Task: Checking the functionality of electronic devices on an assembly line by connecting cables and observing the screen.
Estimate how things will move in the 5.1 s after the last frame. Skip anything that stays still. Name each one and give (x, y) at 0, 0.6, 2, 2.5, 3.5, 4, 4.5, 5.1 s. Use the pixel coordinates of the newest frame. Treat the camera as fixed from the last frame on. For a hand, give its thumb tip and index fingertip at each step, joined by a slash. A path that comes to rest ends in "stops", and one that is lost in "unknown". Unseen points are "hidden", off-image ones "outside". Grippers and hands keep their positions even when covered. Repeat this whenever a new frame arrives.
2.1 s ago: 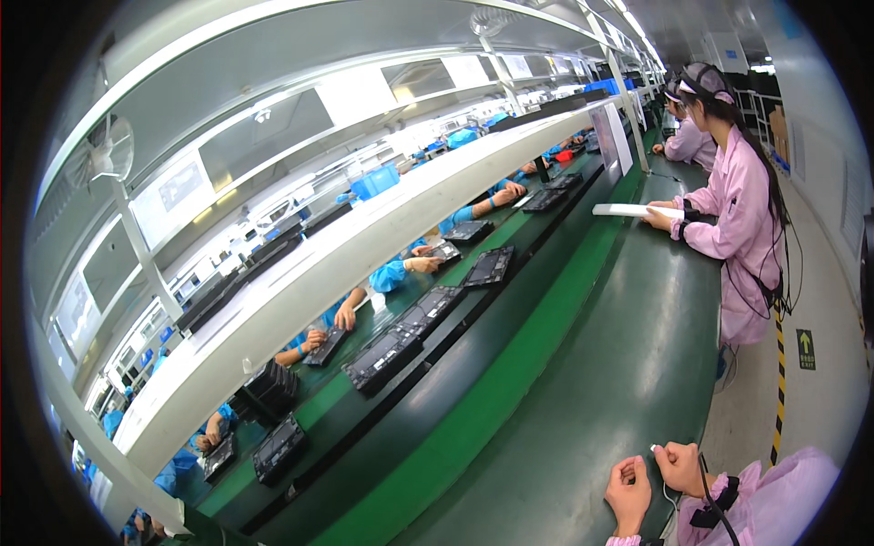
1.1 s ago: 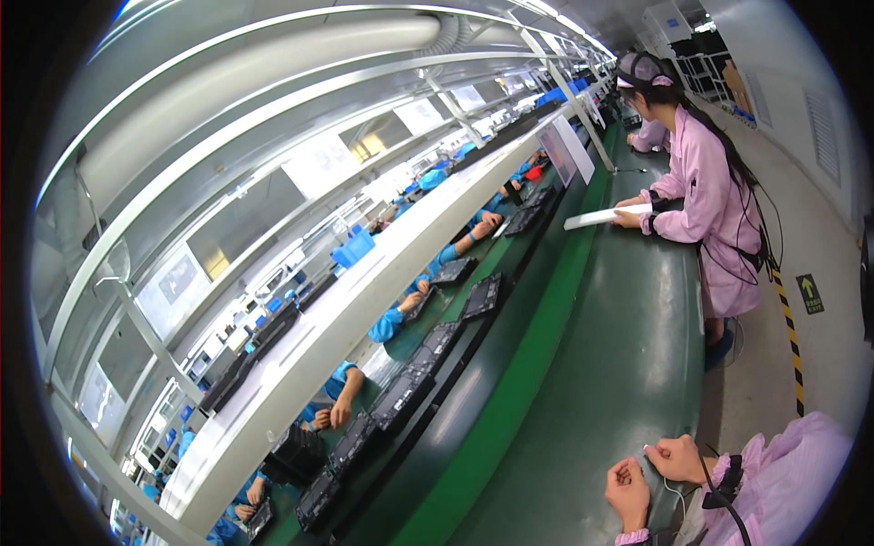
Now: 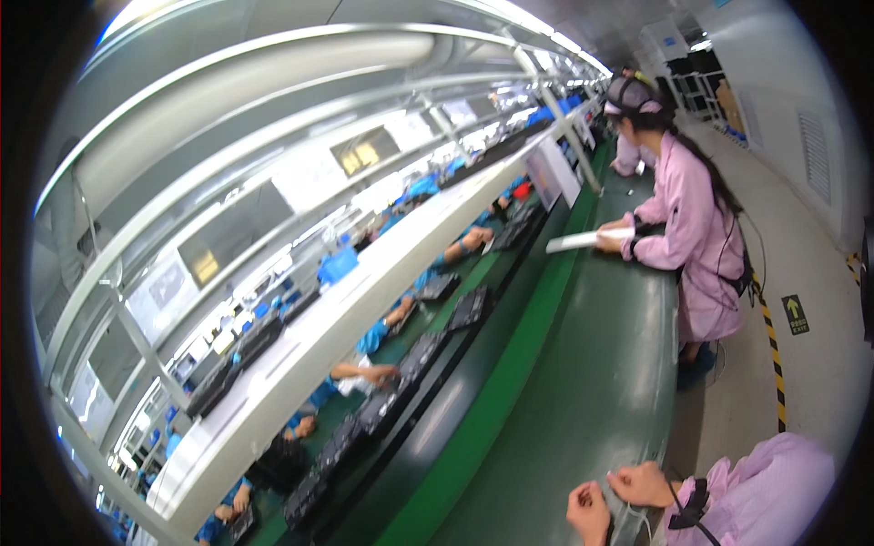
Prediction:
white charging cable: (609, 475) (602, 477) (634, 463) (625, 464) (621, 469) stops
left hand: (592, 483)/(589, 483) (586, 485)/(584, 484) (617, 477)/(614, 475) (613, 479)/(610, 479) (610, 482)/(607, 481) unknown
right hand: (609, 479)/(621, 482) (603, 482)/(616, 486) (637, 463)/(648, 475) (627, 467)/(642, 474) stops

